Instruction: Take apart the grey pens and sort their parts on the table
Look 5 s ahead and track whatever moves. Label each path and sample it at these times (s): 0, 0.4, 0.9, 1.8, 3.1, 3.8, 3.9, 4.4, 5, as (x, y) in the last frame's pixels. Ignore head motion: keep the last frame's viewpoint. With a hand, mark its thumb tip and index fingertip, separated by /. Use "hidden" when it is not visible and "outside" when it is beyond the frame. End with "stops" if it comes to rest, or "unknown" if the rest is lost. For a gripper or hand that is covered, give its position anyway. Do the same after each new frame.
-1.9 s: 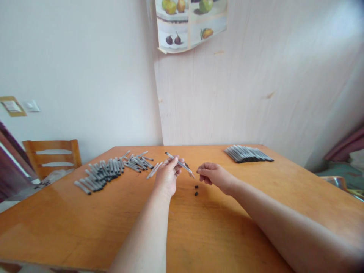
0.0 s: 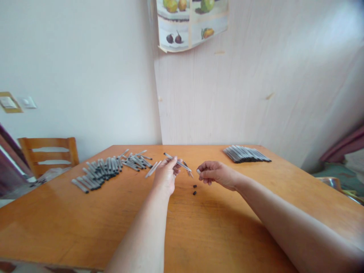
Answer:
grey pen with black end: (177, 162) (178, 161) (176, 162) (176, 161) (180, 163) (177, 162) (178, 162) (187, 162) (189, 168)
clear pen cap: (199, 172) (195, 172) (198, 174) (195, 166) (194, 166) (191, 170) (190, 171) hidden hidden
left hand: (178, 158)/(176, 159) (179, 157)/(176, 159) (177, 157)/(174, 159) (175, 158)/(172, 159) (180, 158)/(178, 161) (180, 158)/(178, 159) (180, 158)/(179, 159) (193, 166)/(191, 163) (190, 169)/(191, 167)
right hand: (201, 176)/(198, 174) (197, 175)/(194, 175) (199, 172)/(199, 170) (197, 166)/(199, 170) (197, 164)/(197, 169) (195, 167)/(194, 173) (195, 167)/(196, 172) (200, 161)/(198, 163) (199, 168)/(199, 171)

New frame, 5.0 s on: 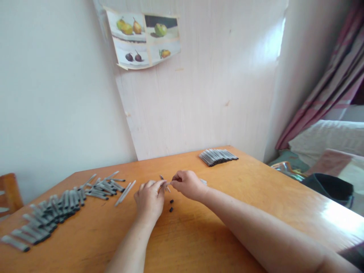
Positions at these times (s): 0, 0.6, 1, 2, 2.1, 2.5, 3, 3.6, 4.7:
grey pen with black end: (164, 184) (197, 149) (215, 150) hidden hidden hidden hidden hidden hidden
thin ink refill: (166, 184) (166, 184) (166, 184) (166, 184) (166, 184) (166, 184) (166, 184) (173, 181) (173, 173)
left hand: (165, 186)/(167, 182) (157, 183)/(153, 177) (156, 183)/(153, 179) (155, 185)/(153, 182) (154, 185)/(153, 182) (150, 189)/(153, 183) (140, 190)/(139, 184) (128, 193)/(127, 188) (131, 198)/(133, 195)
right hand: (173, 183)/(173, 185) (201, 151)/(201, 154) (218, 152)/(218, 155) (217, 156)/(217, 158) (217, 155)/(217, 157) (193, 165)/(192, 167) (169, 187)/(172, 187) (175, 186)/(176, 186) (186, 181)/(183, 176)

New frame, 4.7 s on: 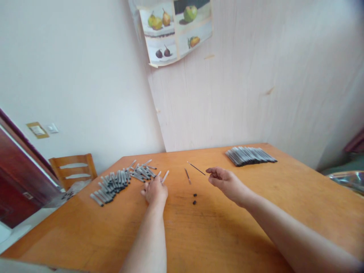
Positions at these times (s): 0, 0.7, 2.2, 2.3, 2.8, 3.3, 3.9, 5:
grey pen barrel: (157, 177) (167, 166) (193, 178) (198, 181) (204, 189) (205, 192) (205, 193) (194, 184)
thin ink refill: (197, 169) (203, 166) (221, 168) (222, 167) (220, 169) (219, 172) hidden hidden
left hand: (161, 183)/(163, 181) (163, 174)/(164, 170) (189, 167)/(190, 163) (195, 169)/(195, 165) (206, 179)/(209, 178) (209, 182)/(213, 182) (211, 183)/(211, 184) (195, 173)/(196, 172)
right hand: (210, 179)/(207, 173) (214, 179)/(210, 176) (234, 160)/(236, 160) (236, 159)/(239, 160) (235, 160)/(237, 160) (232, 162)/(233, 162) (219, 174)/(219, 175) (228, 184)/(230, 186)

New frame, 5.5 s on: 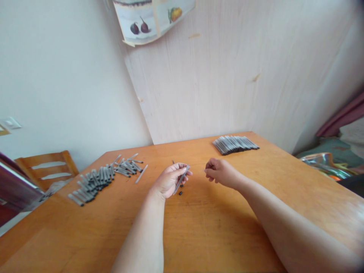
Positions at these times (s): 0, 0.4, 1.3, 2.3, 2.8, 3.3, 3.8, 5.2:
grey pen barrel: (181, 180) (179, 178) (177, 177) (183, 180) (184, 180) (188, 180) stops
small black end plug: (180, 193) (180, 193) hidden (194, 168) (194, 171) hidden hidden (197, 175)
clear pen cap: (206, 171) (203, 180) hidden (202, 184) stops
left hand: (187, 169)/(188, 169) (185, 168)/(185, 167) (183, 166)/(183, 166) (191, 172)/(193, 173) (192, 173)/(194, 174) (197, 179)/(197, 178) (198, 180)/(198, 178) (196, 175)/(199, 181)
right hand: (206, 172)/(207, 173) (203, 181)/(203, 181) (192, 187)/(190, 189) (198, 168)/(196, 170) (197, 170)/(196, 172) (197, 172)/(202, 179) (197, 172)/(203, 180) (199, 169)/(204, 177)

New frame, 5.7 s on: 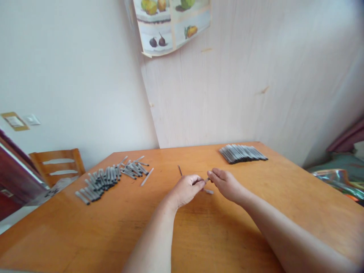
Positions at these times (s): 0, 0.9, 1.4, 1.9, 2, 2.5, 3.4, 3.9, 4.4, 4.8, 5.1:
grey pen barrel: (198, 184) (201, 183) (185, 174) (185, 171) (185, 171) (189, 172) (190, 172) (191, 171) (198, 174) (202, 166) (219, 154)
small black end plug: (206, 180) (209, 176) (179, 160) (174, 161) (174, 161) (176, 163) (177, 163) (185, 157) (207, 173) hidden hidden
clear pen cap: (209, 192) (209, 192) (208, 191) (203, 187) (203, 186) (202, 180) (202, 178) (198, 184) (194, 172) (193, 164) (211, 150)
left hand: (206, 182)/(206, 188) (204, 182)/(204, 185) (187, 169)/(184, 169) (184, 167)/(181, 168) (185, 167)/(182, 168) (190, 168)/(186, 170) (191, 167)/(186, 170) (195, 170)/(192, 167) (199, 178)/(203, 174) (192, 174)/(192, 166) (178, 169)/(176, 165)
right hand: (208, 173)/(212, 182) (211, 170)/(214, 181) (210, 193)/(212, 191) (203, 187)/(204, 191) (202, 187)/(203, 191) (203, 182)/(203, 184) (204, 181)/(204, 184) (206, 179)/(204, 181) (209, 172)/(209, 177) (217, 171)/(217, 174) (231, 161)/(231, 163)

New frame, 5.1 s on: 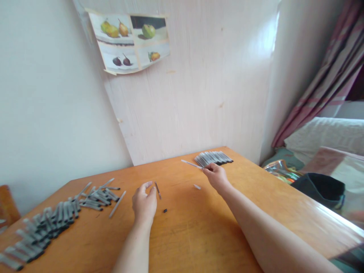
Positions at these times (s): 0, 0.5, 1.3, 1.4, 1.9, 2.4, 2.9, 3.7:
grey pen barrel: (193, 165) (214, 153) hidden hidden hidden hidden hidden hidden
clear pen cap: (185, 162) (208, 149) hidden hidden hidden hidden hidden hidden
grey pen barrel: (118, 204) (118, 204) (118, 204) (118, 204) (118, 204) (118, 204) (119, 202) (121, 194)
left hand: (154, 188)/(152, 183) (146, 188)/(143, 186) (142, 188)/(140, 185) (142, 188)/(140, 185) (142, 188)/(140, 186) (141, 195)/(138, 193) (120, 208)/(115, 209) (131, 192)/(129, 188)
right hand: (204, 170)/(204, 172) (218, 157)/(218, 160) (216, 160)/(217, 162) (216, 161)/(217, 162) (217, 164)/(215, 164) (197, 181)/(197, 183) (198, 181)/(198, 183) (202, 180)/(202, 180)

